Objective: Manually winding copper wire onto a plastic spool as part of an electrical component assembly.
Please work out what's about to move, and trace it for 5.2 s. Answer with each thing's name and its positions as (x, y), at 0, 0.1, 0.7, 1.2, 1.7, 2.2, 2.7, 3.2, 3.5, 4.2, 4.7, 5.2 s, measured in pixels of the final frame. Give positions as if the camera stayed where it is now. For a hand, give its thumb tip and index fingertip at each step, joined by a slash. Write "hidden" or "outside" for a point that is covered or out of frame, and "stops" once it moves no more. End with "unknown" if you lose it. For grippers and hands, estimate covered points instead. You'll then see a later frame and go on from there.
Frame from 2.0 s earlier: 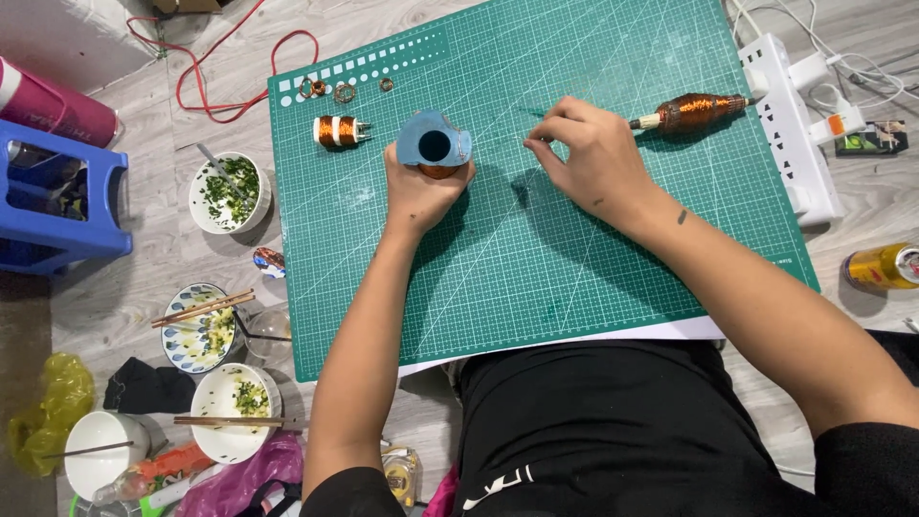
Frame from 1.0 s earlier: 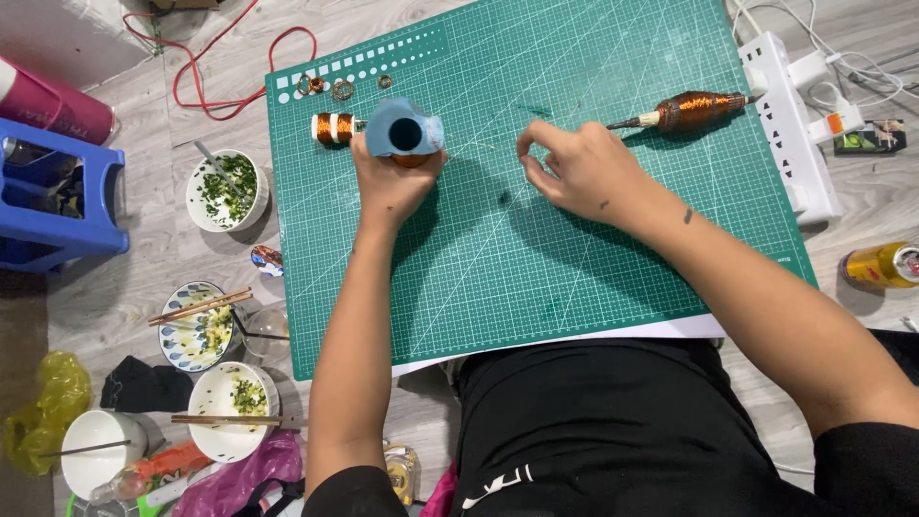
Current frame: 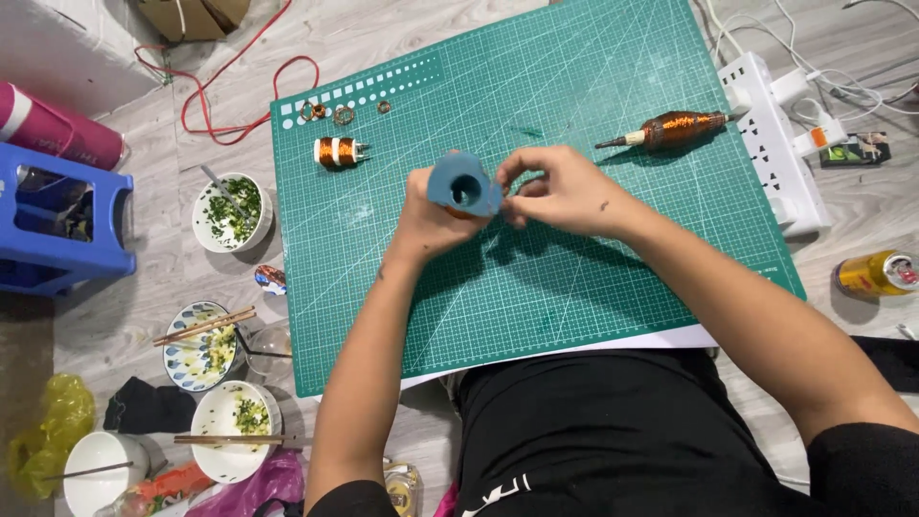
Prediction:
blue plastic spool of copper wire: (464, 194) (471, 197) (444, 173) (434, 157) (455, 169) (478, 181) (482, 171) (511, 178) (520, 209) (498, 201) (481, 190) (473, 150)
screwdriver wrapped in copper wire: (679, 129) (679, 129) (679, 129) (679, 129) (679, 129) (679, 129) (679, 129) (679, 129) (679, 129) (665, 138) (650, 141) (650, 139)
left hand: (499, 204)/(479, 192) (507, 208)/(483, 197) (474, 183)/(452, 186) (468, 169)/(443, 163) (481, 189)/(454, 154) (497, 195)/(477, 169) (505, 176)/(483, 149) (509, 162)/(498, 151) (495, 185)/(506, 189) (487, 177)/(478, 182) (460, 171)/(462, 165) (486, 154)/(447, 163)
right hand: (509, 206)/(498, 188) (515, 203)/(501, 189) (508, 207)/(493, 186) (503, 203)/(488, 213) (504, 212)/(498, 223) (511, 207)/(504, 220) (523, 199)/(512, 207) (537, 157)/(521, 166) (548, 135)/(535, 149) (512, 186)/(504, 195) (528, 163)/(518, 182) (512, 168)/(507, 184)

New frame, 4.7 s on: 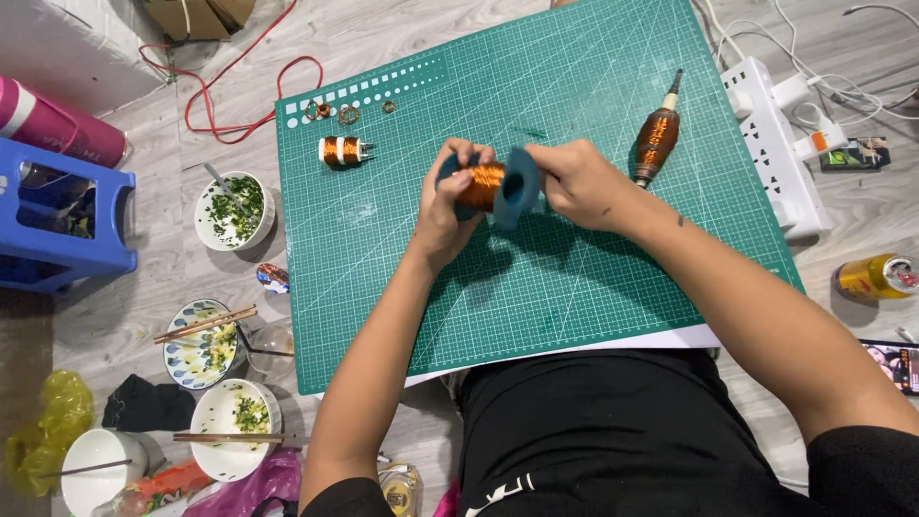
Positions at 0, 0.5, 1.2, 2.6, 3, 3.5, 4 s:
blue plastic spool of copper wire: (487, 187) (479, 146) (491, 168) (461, 180) (469, 184) (444, 174) (465, 181)
left hand: (467, 167)/(467, 161) (492, 151)/(452, 160) (501, 177)/(480, 153) (498, 185)/(488, 172) (503, 190)/(494, 183) (487, 178)/(476, 168) (498, 191)/(487, 178)
right hand: (534, 161)/(524, 180) (517, 165)/(512, 182) (522, 161)/(522, 176) (521, 171)/(517, 169) (521, 179)/(507, 176) (527, 182)/(512, 184) (516, 191)/(512, 172)

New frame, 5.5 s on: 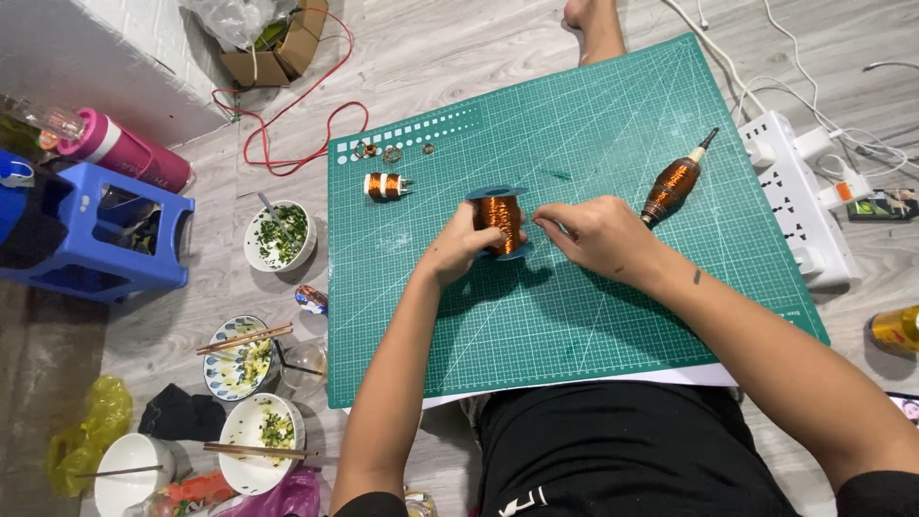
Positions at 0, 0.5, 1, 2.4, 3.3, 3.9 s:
blue plastic spool of copper wire: (498, 223) (520, 210) (519, 221) (484, 223) (505, 233) (508, 231)
left hand: (514, 235)/(513, 204) (520, 225)/(505, 186) (512, 226)/(514, 205) (464, 226)/(463, 211) (489, 236)/(493, 222) (490, 234)/(492, 219)
right hand: (547, 219)/(538, 215) (545, 221)/(536, 216) (542, 219)/(533, 215) (540, 246)/(532, 249) (543, 240)/(524, 243) (538, 250)/(520, 254)

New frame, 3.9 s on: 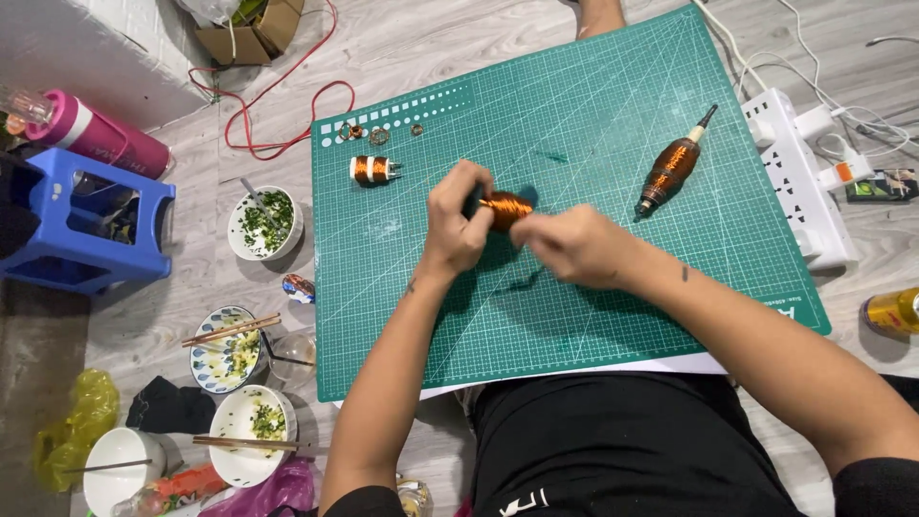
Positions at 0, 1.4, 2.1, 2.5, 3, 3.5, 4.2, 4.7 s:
blue plastic spool of copper wire: (504, 213) (511, 231) (523, 244) (484, 197) (480, 205) (512, 245) (509, 238) (513, 224)
screwdriver wrapped in copper wire: (671, 169) (671, 169) (671, 171) (658, 186) (664, 189) (664, 194) (667, 206) (673, 232)
left hand: (485, 215)/(487, 200) (490, 231)/(496, 215) (498, 239)/(502, 219) (465, 197)/(459, 191) (457, 203)/(456, 191) (489, 237)/(494, 221) (485, 232)/(488, 211) (489, 225)/(494, 209)
right hand: (536, 233)/(517, 236) (548, 199)/(530, 206) (553, 188)/(536, 193) (520, 241)/(505, 240) (529, 237)/(527, 241) (547, 191)/(529, 195) stops

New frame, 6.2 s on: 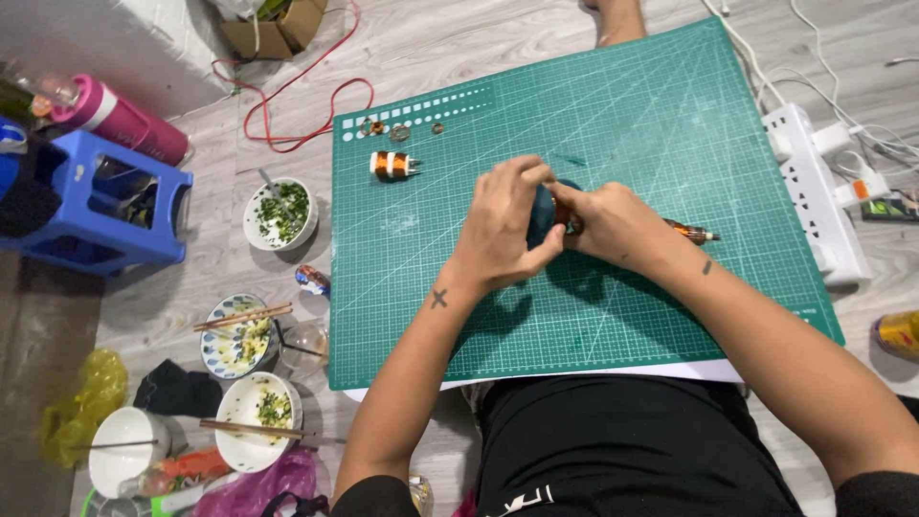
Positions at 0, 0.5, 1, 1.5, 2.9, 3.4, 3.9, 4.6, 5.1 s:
blue plastic spool of copper wire: (553, 214) (542, 206) (545, 201) (548, 200) (542, 201) stops
clear cup with black straw: (304, 346) (304, 346) (284, 355) (425, 457) (590, 458) (511, 460) (487, 466) (282, 347) (308, 346)
left hand: (561, 227)/(549, 177) (286, 347)/(240, 353) (315, 335)/(249, 357) (428, 480)/(390, 441) (581, 484)/(635, 476) (505, 495)/(558, 474) (492, 516)/(517, 473) (322, 337)/(257, 336) (283, 365)/(215, 384)
right hand: (560, 240)/(549, 195) (550, 233)/(543, 182) (553, 233)/(548, 192) (559, 231)/(545, 190) (554, 230)/(543, 195) (555, 231)/(555, 205) (553, 232)/(555, 207) (546, 224)/(571, 212) (543, 227)/(566, 213)

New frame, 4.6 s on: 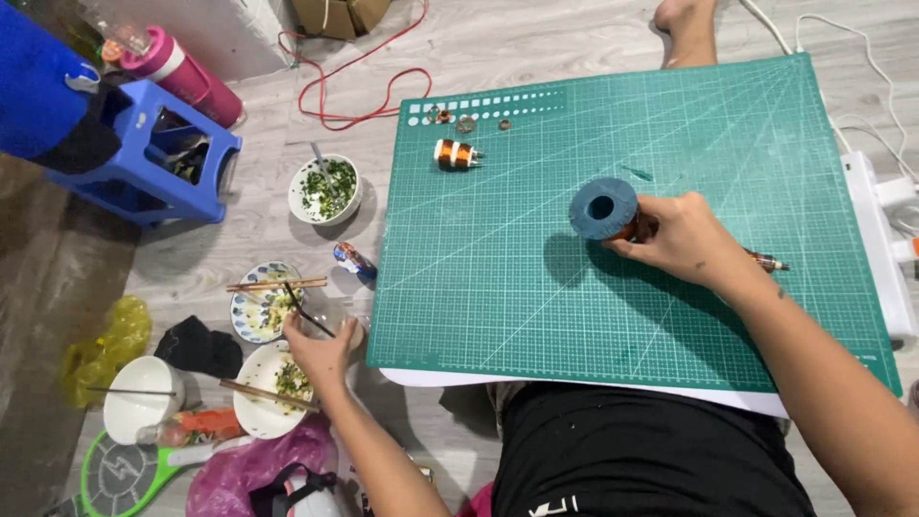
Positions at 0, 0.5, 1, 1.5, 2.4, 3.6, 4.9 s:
blue plastic spool of copper wire: (610, 213) (607, 212) (617, 218) (617, 224) (608, 225) (619, 197) (607, 194)
screwdriver wrapped in copper wire: (758, 260) (758, 260) (758, 260) (758, 260) (758, 260) (758, 260) (716, 231)
clear cup with black straw: (322, 323) (351, 326) stops
left hand: (356, 320)/(293, 309) (318, 342)/(253, 349) (596, 270)/(640, 185) (608, 261)/(641, 190) (627, 252)/(629, 188) (633, 221)/(628, 192) (637, 200)/(624, 187)
right hand: (608, 241)/(636, 233) (605, 244)/(632, 233) (604, 251)/(633, 242) (622, 244)/(643, 242) (653, 198)/(642, 191) (622, 217)/(666, 227) (728, 276)/(721, 217)

